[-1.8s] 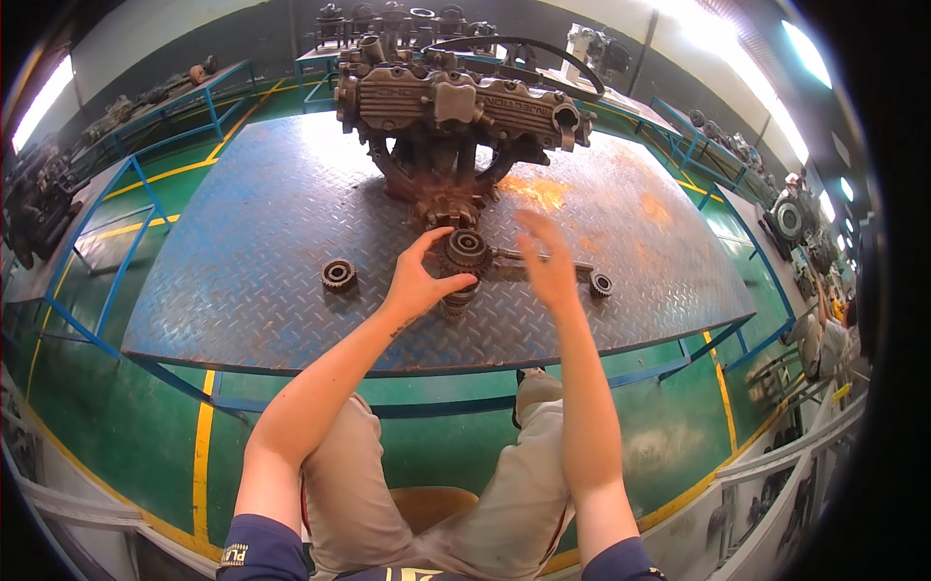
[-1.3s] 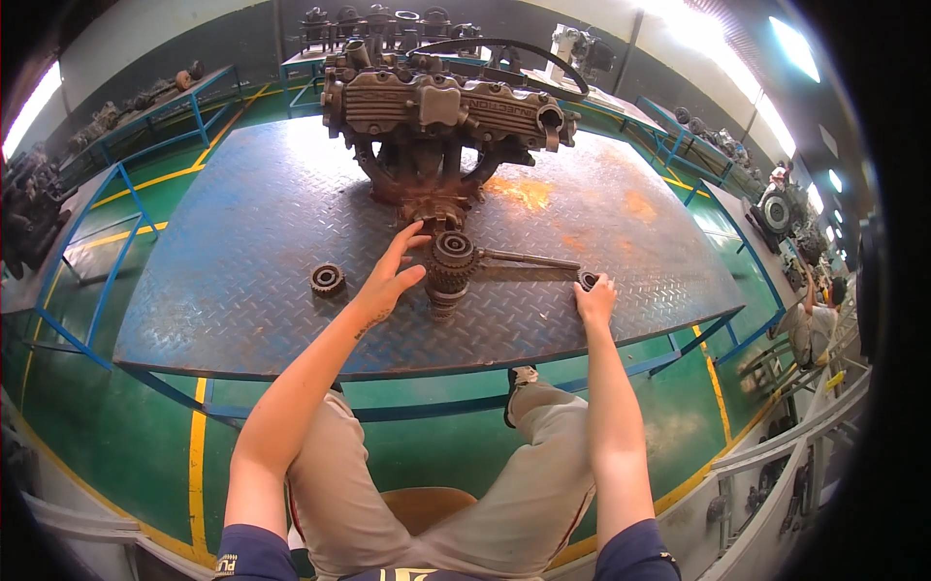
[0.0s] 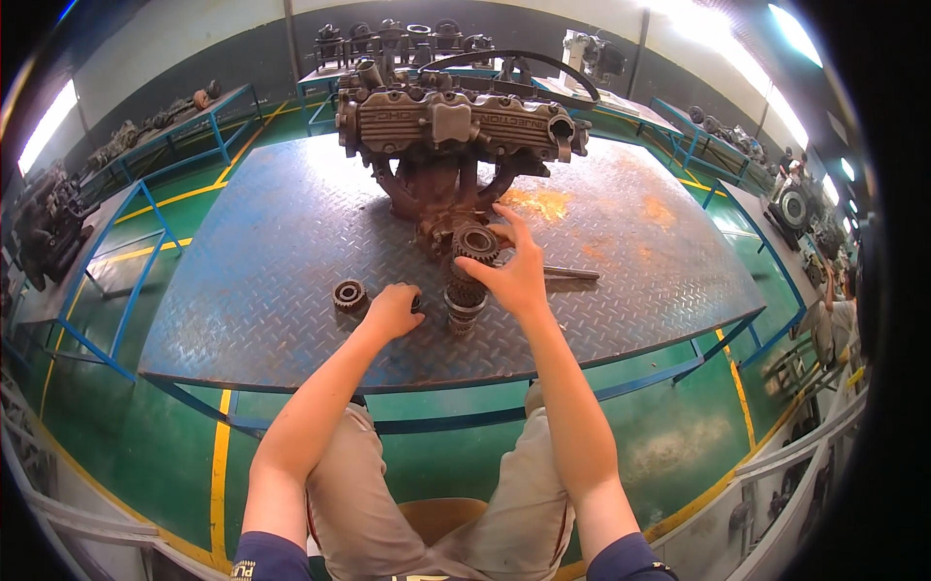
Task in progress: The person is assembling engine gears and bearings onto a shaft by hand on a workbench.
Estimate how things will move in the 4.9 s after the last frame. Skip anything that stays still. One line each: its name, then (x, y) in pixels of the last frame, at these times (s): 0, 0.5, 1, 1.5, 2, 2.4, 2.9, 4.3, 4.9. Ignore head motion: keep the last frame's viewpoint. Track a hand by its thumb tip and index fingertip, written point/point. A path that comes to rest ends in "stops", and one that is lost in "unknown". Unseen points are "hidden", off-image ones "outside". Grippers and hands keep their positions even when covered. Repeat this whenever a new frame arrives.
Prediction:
small dark gear with ringed hub: (349, 295) (349, 295) (349, 295) (349, 295) (349, 295) (349, 295) (356, 297) (397, 288) (427, 318)
round steel ball bearing: (416, 302) (415, 300) (388, 247) (452, 229) (452, 234) hidden hidden hidden hidden
left hand: (420, 316)/(416, 294) (417, 311)/(412, 297) (410, 250)/(393, 237) (467, 243)/(462, 215) (465, 249)/(467, 225) (453, 250)/(468, 222) (371, 295)/(362, 270) (406, 304)/(393, 271) (431, 339)/(430, 310)
right hand: (463, 262)/(497, 207) (460, 268)/(492, 214) (469, 288)/(507, 218) (475, 293)/(514, 224) (478, 287)/(511, 225) (479, 285)/(510, 226) (491, 288)/(520, 232) (488, 295)/(512, 240) (486, 268)/(498, 231)

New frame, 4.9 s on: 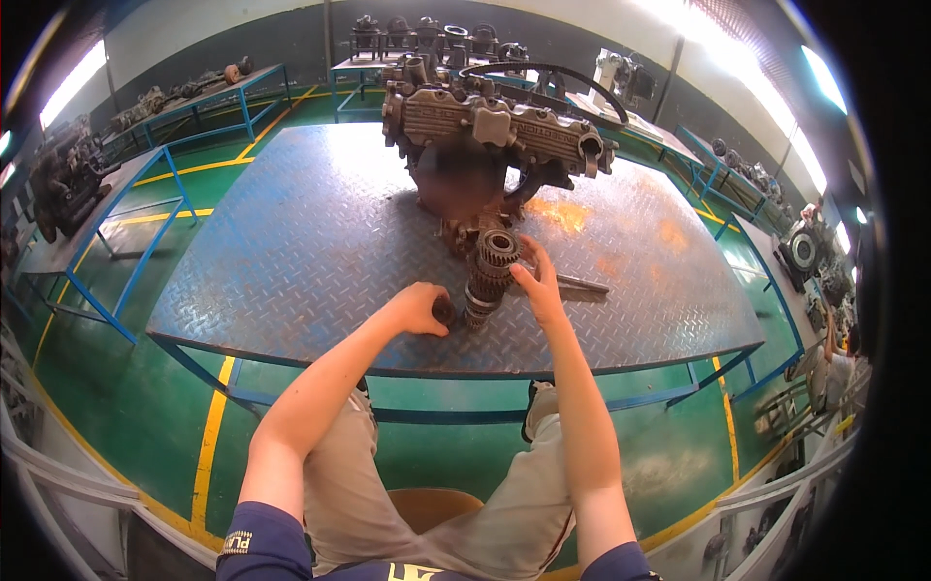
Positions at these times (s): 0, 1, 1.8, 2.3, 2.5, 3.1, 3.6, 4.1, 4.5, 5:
small toothed steel gear: (499, 245) (498, 244) (556, 255) (537, 297) (540, 310) (539, 318) stops
round steel ball bearing: hidden hidden (493, 255) (493, 255) (493, 255) (493, 255) (493, 255) (493, 255) (491, 255) (517, 243)
left hand: (444, 331)/(446, 303) (494, 294)/(476, 245) (490, 294)/(478, 242) stops
right hand: (507, 267)/(520, 235) (484, 256)/(498, 230) (537, 262)/(558, 244) (519, 315)/(535, 287) (523, 329)/(536, 301) (526, 341)/(531, 304) (533, 343)/(534, 308) (512, 309)/(526, 261) (483, 274)/(500, 241) (500, 257)/(513, 236)

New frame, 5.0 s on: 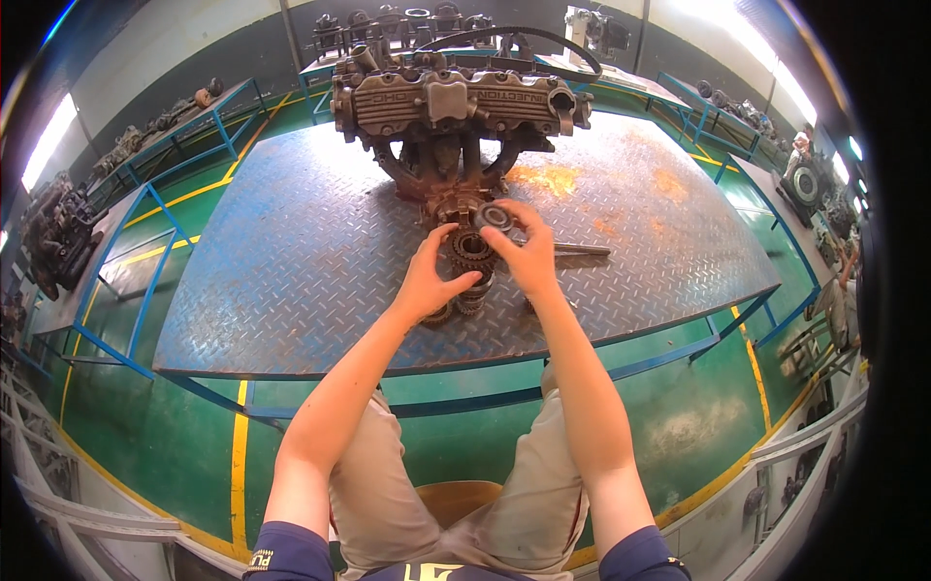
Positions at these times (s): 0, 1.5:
round steel ball bearing: (496, 218) (571, 280)
right hand: (482, 235)/(494, 210) (568, 253)/(578, 237)

